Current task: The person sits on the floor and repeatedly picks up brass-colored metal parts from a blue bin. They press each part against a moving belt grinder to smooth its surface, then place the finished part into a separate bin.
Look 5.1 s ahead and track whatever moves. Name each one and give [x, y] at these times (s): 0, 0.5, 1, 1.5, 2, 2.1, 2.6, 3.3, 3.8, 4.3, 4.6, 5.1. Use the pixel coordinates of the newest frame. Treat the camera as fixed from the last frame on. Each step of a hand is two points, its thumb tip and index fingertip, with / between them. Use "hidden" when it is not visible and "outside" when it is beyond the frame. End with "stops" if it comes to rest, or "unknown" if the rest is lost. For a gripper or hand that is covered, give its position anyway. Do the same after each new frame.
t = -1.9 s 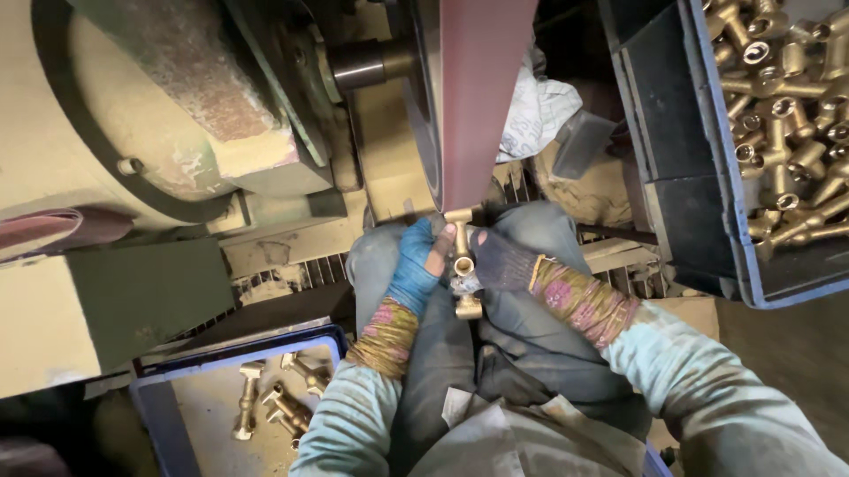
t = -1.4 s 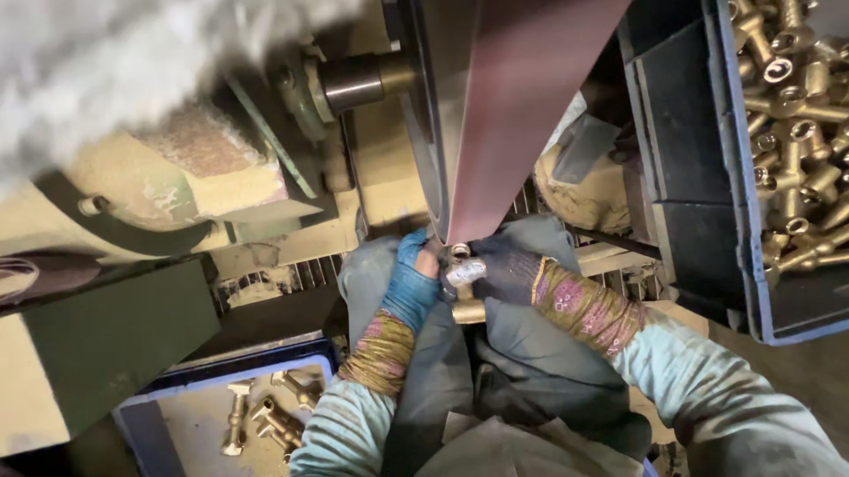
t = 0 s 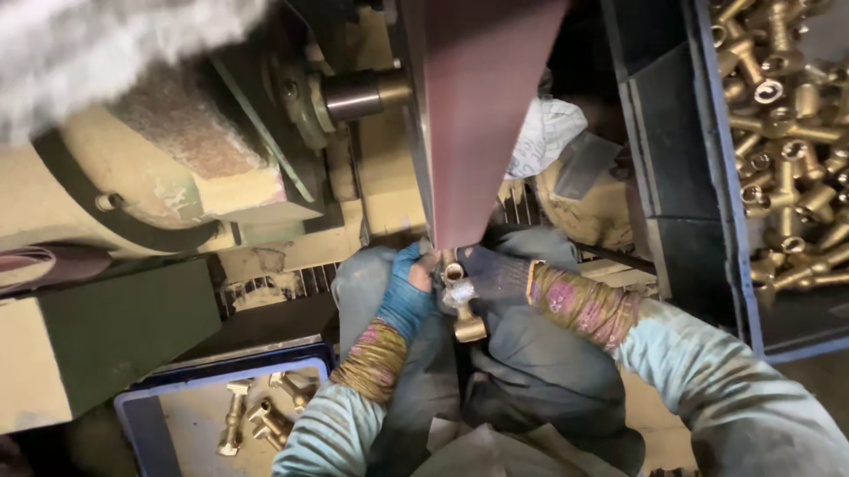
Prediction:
brass T-ended pipe fitting: [456, 281] [465, 298] [477, 318] [459, 291] [456, 281] [458, 278] [462, 291] [458, 287] [457, 280] [481, 322] [465, 338] [458, 344]
left hand: [435, 251]/[446, 251] [442, 267]/[448, 253] [475, 336]/[446, 307] [442, 263]/[439, 245] [442, 265]/[448, 247] [440, 267]/[449, 250] [440, 264]/[446, 249] [445, 247]/[446, 248] [441, 246]/[451, 243] [430, 308]/[429, 287] [416, 351]/[412, 326] [460, 338]/[454, 305]
right hand: [445, 300]/[441, 291] [460, 309]/[447, 286] [472, 337]/[460, 301] [451, 303]/[440, 273] [443, 288]/[431, 263] [436, 282]/[425, 258] [458, 316]/[448, 282] [443, 304]/[440, 287] [441, 278]/[430, 268] [467, 347]/[474, 309] [440, 385]/[458, 343] [451, 380]/[440, 318]

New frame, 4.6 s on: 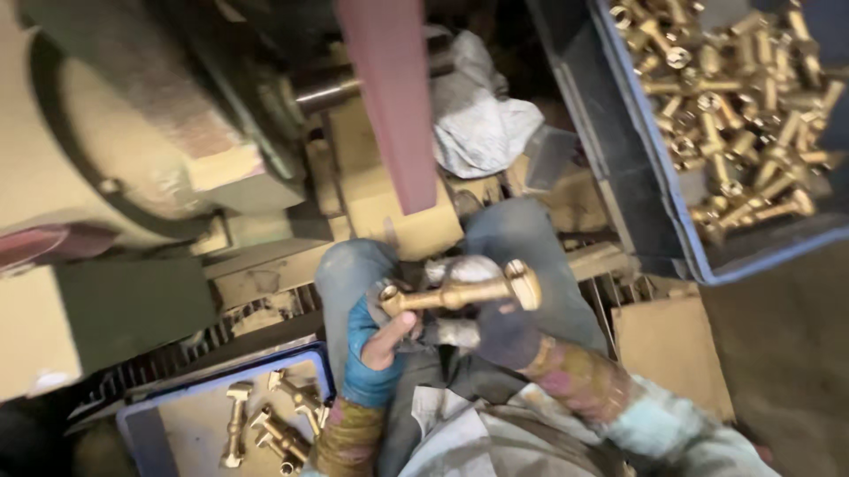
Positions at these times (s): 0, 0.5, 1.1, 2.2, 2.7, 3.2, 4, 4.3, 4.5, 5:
brass T-ended pipe fitting: [458, 294] [451, 299] [445, 270] [447, 269] [449, 262] [450, 257] [445, 263] [443, 255] [445, 264] [460, 290]
left hand: [414, 316]/[410, 296] [452, 289]/[444, 262] [430, 240]/[431, 235] [433, 236]/[435, 234] [432, 233]/[443, 230] [435, 231]/[435, 223] [428, 239]/[435, 234] [426, 237]/[436, 230] [427, 227]/[435, 226] [470, 289]/[439, 266]
right hand: [435, 331]/[448, 284] [448, 336]/[434, 280] [436, 289]/[428, 264] [438, 282]/[435, 256] [437, 272]/[435, 248] [441, 285]/[438, 256] [428, 273]/[422, 250] [423, 260]/[419, 238] [435, 286]/[429, 258] [453, 330]/[448, 275]

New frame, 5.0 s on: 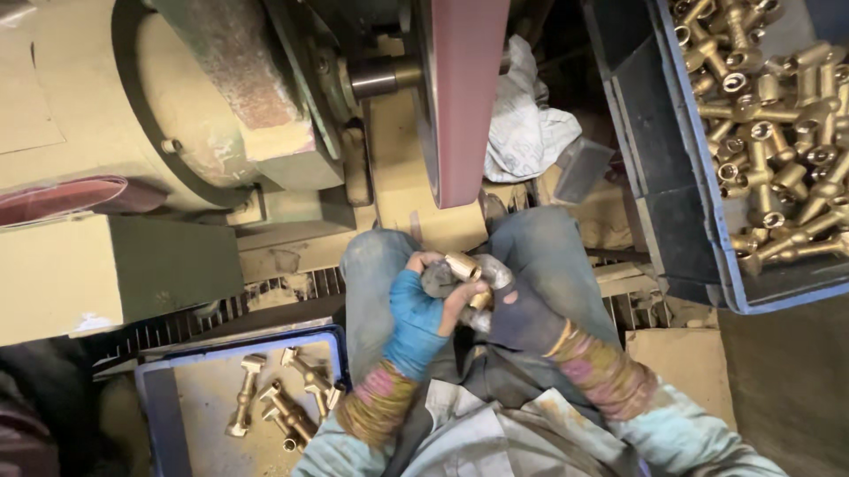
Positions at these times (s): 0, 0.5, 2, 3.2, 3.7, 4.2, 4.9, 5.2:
brass T-ended pipe fitting: [474, 286] [468, 259] [464, 262] [461, 253] [473, 272] [520, 264] [495, 182] [518, 180]
left hand: [484, 286]/[455, 261] [456, 236]/[456, 216] [454, 233]/[454, 218] [450, 233]/[449, 225] [456, 235]/[460, 239] [476, 303]/[464, 263] [477, 225]/[475, 237] [474, 229]/[475, 235]
right hand: [464, 326]/[462, 271] [462, 265]/[461, 267] [452, 278]/[452, 266] [454, 278]/[451, 263] [465, 289]/[454, 269] [571, 243]/[537, 240] [480, 194]/[490, 179] [464, 180]/[472, 167]

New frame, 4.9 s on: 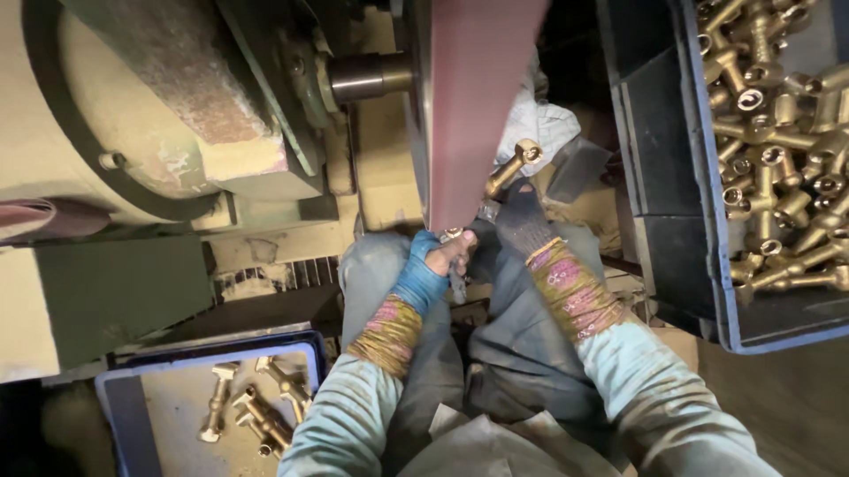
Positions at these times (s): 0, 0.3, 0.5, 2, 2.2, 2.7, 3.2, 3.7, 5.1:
brass T-ended pipe fitting: [492, 188] [516, 185] [507, 191] [494, 204] [494, 191] [524, 193] [511, 225] [489, 351] [525, 184]
left hand: [470, 233]/[467, 245] [467, 234]/[467, 240] [469, 232]/[464, 242] [469, 255]/[464, 252] [471, 243]/[467, 246] [472, 240]/[470, 246] [465, 243]/[461, 251] [447, 319]/[445, 277] [475, 237]/[475, 237]
right hand: [475, 201]/[486, 183] [458, 185]/[468, 168] [469, 209]/[478, 190] [486, 220]/[503, 209] [482, 203]/[490, 186] [476, 204]/[480, 191] [485, 227]/[484, 214] [503, 300]/[488, 282] [478, 213]/[493, 198]

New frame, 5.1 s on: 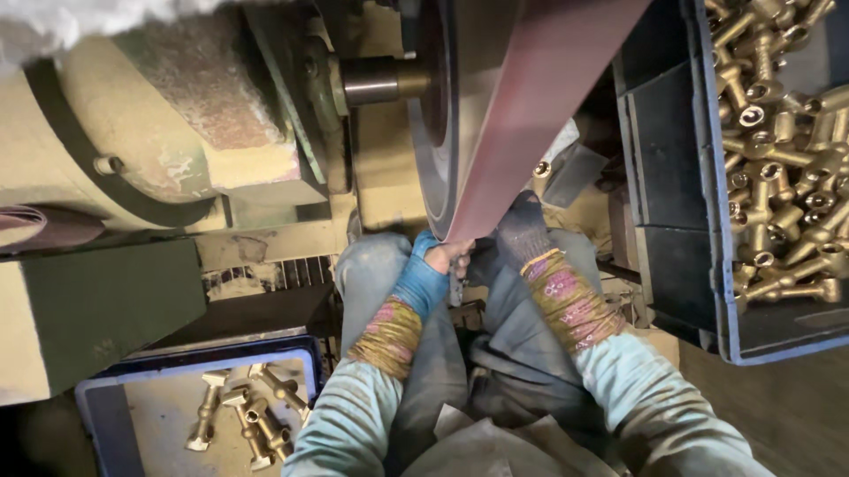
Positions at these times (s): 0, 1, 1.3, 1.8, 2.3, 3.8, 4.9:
brass T-ended pipe fitting: [523, 187] [521, 258] [516, 243] [502, 192] [514, 200] [220, 318] [273, 411]
left hand: [471, 239]/[470, 239] [474, 281]/[454, 257] [458, 265]/[465, 276] [468, 241]/[465, 251] [466, 238]/[461, 246] [252, 321]/[248, 301] [349, 312]/[334, 290]
right hand: [476, 216]/[490, 200] [545, 270]/[519, 253] [550, 238]/[522, 223] [475, 208]/[485, 187] [475, 206]/[485, 184] [594, 301]/[614, 286] [618, 279]/[629, 245]

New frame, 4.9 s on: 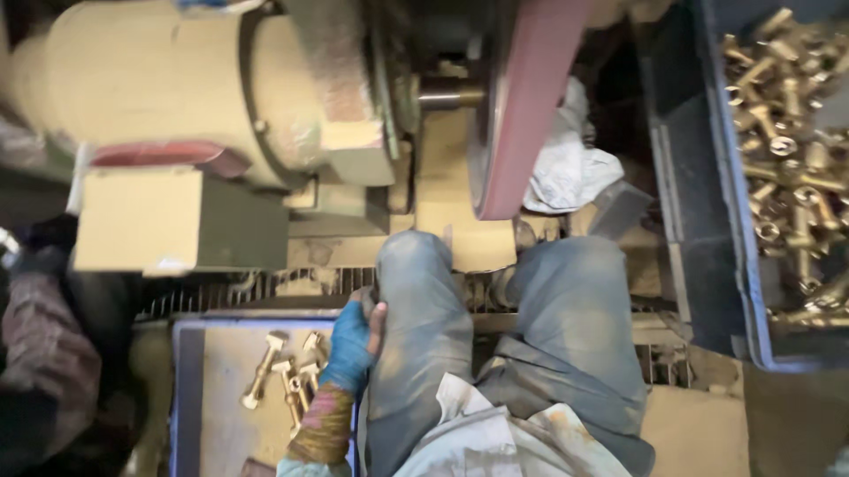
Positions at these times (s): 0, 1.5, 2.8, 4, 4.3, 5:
brass T-ended pipe fitting: hidden [482, 278] [481, 273] [478, 281] [497, 307] [482, 292]
left hand: [382, 306]/[371, 288] [479, 259]/[471, 257] [470, 254]/[480, 252] [467, 276]/[477, 261] [474, 297]/[477, 264] [471, 259]/[473, 242]
right hand: [625, 279]/[636, 253] [471, 278]/[464, 270] [469, 288]/[470, 278] [466, 279]/[458, 266] [510, 294]/[510, 263] [475, 296]/[469, 263]

